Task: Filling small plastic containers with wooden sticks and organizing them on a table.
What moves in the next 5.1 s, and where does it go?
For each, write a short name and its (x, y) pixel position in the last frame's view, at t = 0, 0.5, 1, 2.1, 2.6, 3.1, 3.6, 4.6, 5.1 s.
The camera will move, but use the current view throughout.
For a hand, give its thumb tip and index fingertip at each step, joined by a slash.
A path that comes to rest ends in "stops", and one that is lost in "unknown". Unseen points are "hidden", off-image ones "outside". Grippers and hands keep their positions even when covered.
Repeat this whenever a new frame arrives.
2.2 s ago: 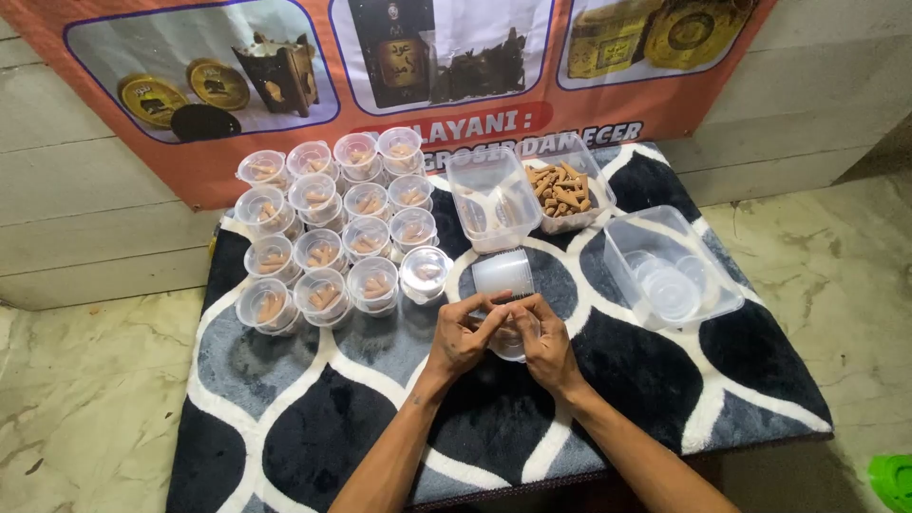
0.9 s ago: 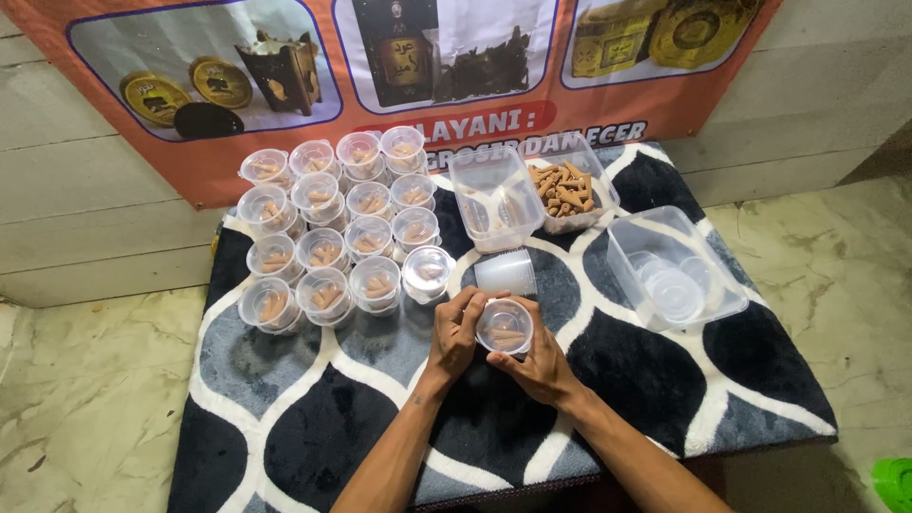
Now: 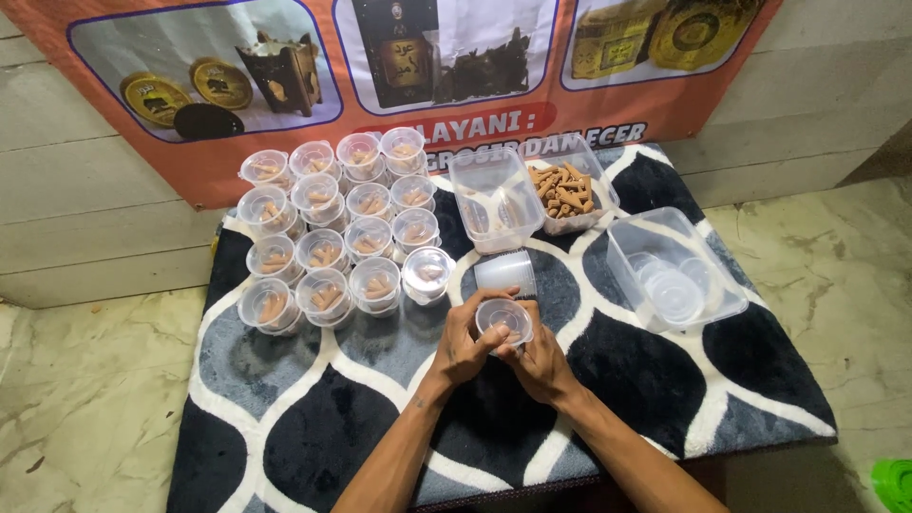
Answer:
lidded clear plastic cup of wooden sticks: (503, 323) (500, 310) (501, 308) (515, 302) (511, 307) (522, 292) (463, 221) (367, 187) (364, 190)
left hand: (509, 329)/(514, 300) (511, 329)/(502, 283) (511, 340)/(499, 277) (485, 295)/(487, 288) (478, 289)/(493, 285) (512, 311)/(518, 311) (514, 322)/(524, 314) (506, 330)/(493, 333) (485, 327)/(484, 341)
right hand: (496, 345)/(506, 311) (513, 328)/(527, 300) (517, 327)/(531, 300) (549, 309)/(543, 290) (493, 336)/(515, 307) (502, 317)/(524, 297) (444, 245)/(463, 225) (360, 212)/(368, 189) (357, 213)/(363, 191)

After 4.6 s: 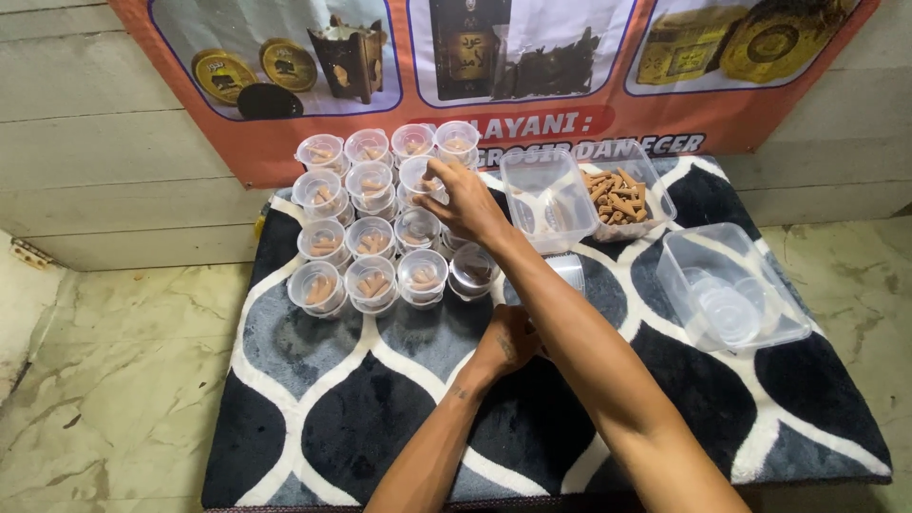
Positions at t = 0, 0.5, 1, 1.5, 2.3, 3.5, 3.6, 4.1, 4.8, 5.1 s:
open clear plastic cup: hidden hidden hidden hidden (566, 280) (572, 280) (574, 280) (622, 260) (562, 325) (559, 329)
left hand: (543, 334)/(529, 336) (521, 329)/(519, 343) (527, 329)/(527, 340) (569, 332)/(569, 328) (575, 341)/(563, 270) (572, 345)/(562, 274) (572, 345)/(562, 274) (574, 348)/(563, 280) (576, 355)/(568, 296) (583, 366)/(568, 306)
right hand: (413, 202)/(423, 180) (411, 203)/(418, 182) (415, 206)/(418, 173) (589, 210)/(584, 208) (579, 283)/(564, 293) (574, 285)/(570, 289) (574, 285)/(573, 288) (625, 270)/(610, 277) (554, 349)/(572, 359) (556, 358)/(570, 361)

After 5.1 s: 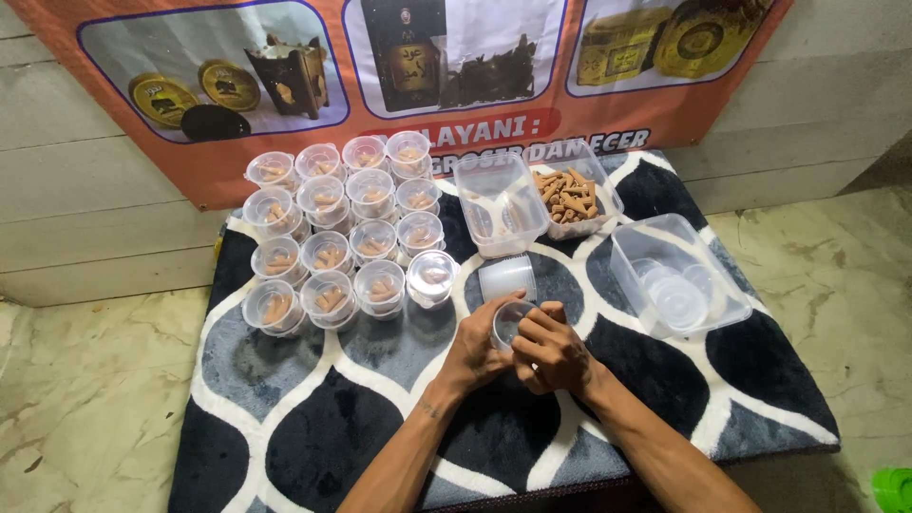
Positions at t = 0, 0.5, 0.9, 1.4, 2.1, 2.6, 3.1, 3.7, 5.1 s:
open clear plastic cup: (516, 325) (526, 344) stops
small brown wooden stick: hidden hidden hidden (556, 230) (520, 337) (518, 345) (525, 344) (528, 350) (528, 355)
left hand: (540, 360)/(523, 303) (542, 378)/(534, 320) (539, 377)/(537, 319) (539, 375)/(535, 316) (544, 375)/(536, 318) (544, 373)/(536, 321) (546, 377)/(536, 320) (540, 381)/(539, 323) (540, 379)/(536, 316)
right hand: (513, 353)/(528, 356) (570, 213)/(570, 207) (572, 207)/(567, 197) (565, 235)/(557, 227) (529, 347)/(521, 340) (517, 349)/(515, 345) (568, 231)/(567, 232) (556, 202)/(541, 188) (554, 283)/(556, 270)

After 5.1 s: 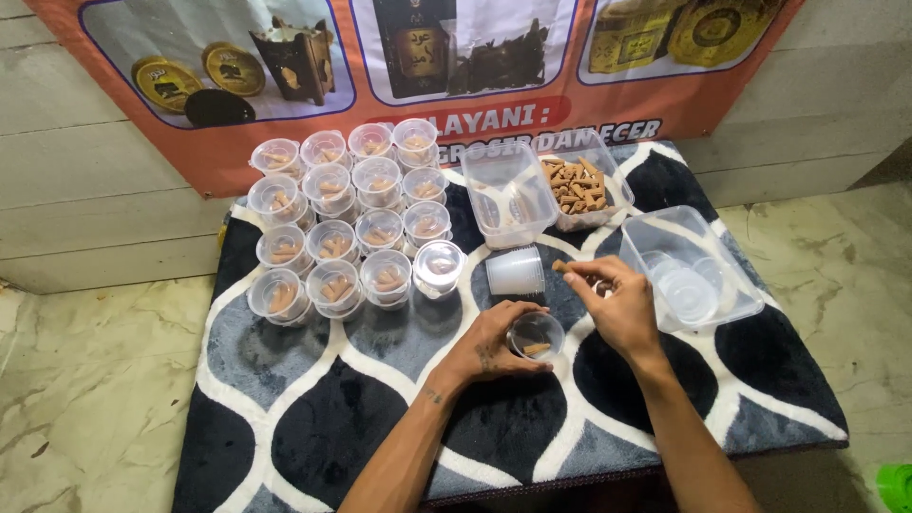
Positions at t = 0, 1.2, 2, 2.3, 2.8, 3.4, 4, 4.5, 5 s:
small brown wooden stick: (561, 266) (530, 332) (531, 340) (532, 341) (530, 341) (530, 340) (530, 340) (529, 336) hidden
small brown wooden stick: hidden hidden hidden hidden hidden hidden hidden (546, 259) (528, 322)
right hand: (563, 277)/(565, 264) (545, 337)/(537, 330) (545, 335)/(536, 331) (559, 300)/(550, 295) (574, 186)/(562, 178) (566, 191)/(556, 188) (581, 171)/(572, 164) (561, 271)/(549, 260) (536, 331)/(526, 325)

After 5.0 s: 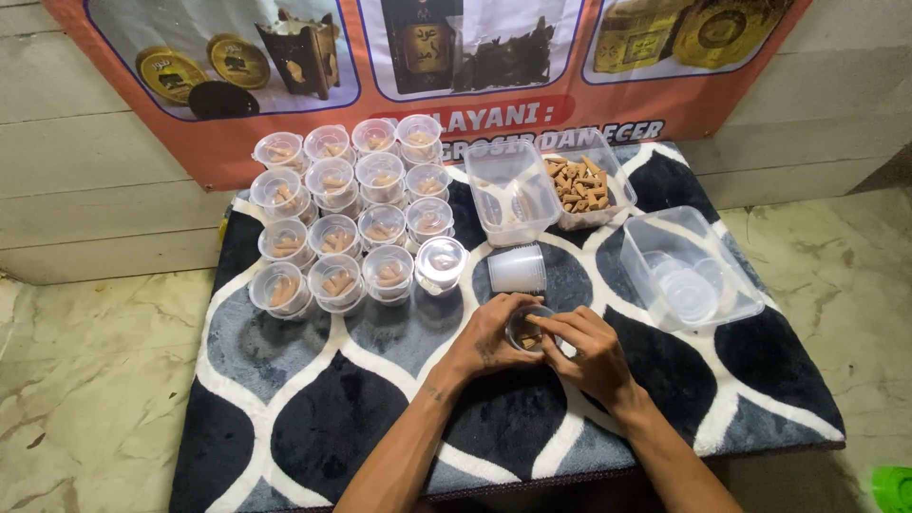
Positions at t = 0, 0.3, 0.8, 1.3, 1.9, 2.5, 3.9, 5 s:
small brown wooden stick: (533, 319) (533, 324) (534, 326) (533, 338) (526, 343) (525, 344) hidden hidden
small brown wooden stick: hidden hidden hidden hidden hidden hidden (631, 166) (562, 258)
right hand: (541, 328)/(531, 322) (537, 331)/(528, 325) (537, 333)/(526, 326) (546, 326)/(535, 324) (568, 301)/(560, 294) (570, 196)/(578, 208) (628, 182)/(705, 131) (563, 259)/(562, 243)

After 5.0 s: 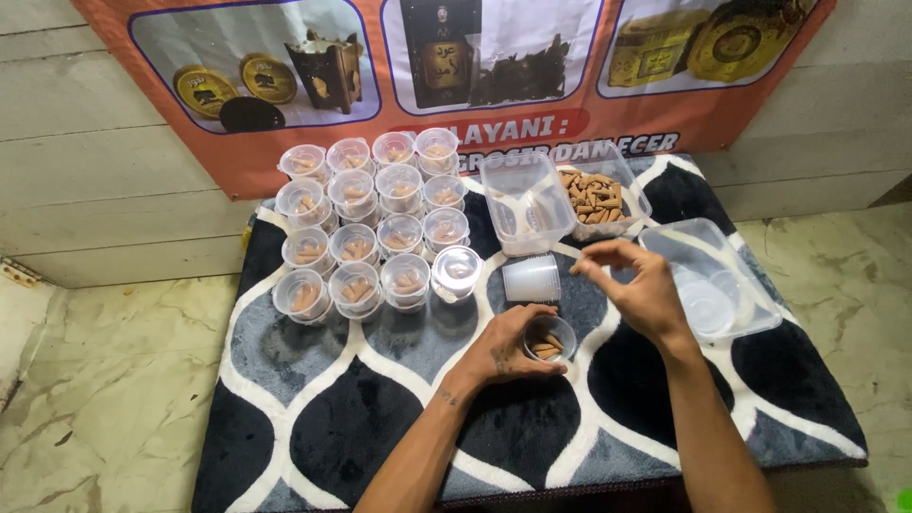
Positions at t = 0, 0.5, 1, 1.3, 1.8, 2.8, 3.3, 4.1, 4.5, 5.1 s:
small brown wooden stick: (577, 268) (543, 330) (542, 334) (542, 343) hidden hidden hidden hidden hidden hidden
small brown wooden stick: hidden hidden hidden hidden hidden hidden hidden (586, 200) (597, 201) (552, 324)
right hand: (577, 269)/(577, 253) (561, 341)/(553, 335) (556, 351)/(556, 344) (545, 346)/(546, 337) (568, 311)/(559, 305) (584, 215)/(589, 214) (580, 220)/(587, 214) (581, 210)/(587, 208) (606, 208)/(599, 197) (567, 331)/(556, 320)

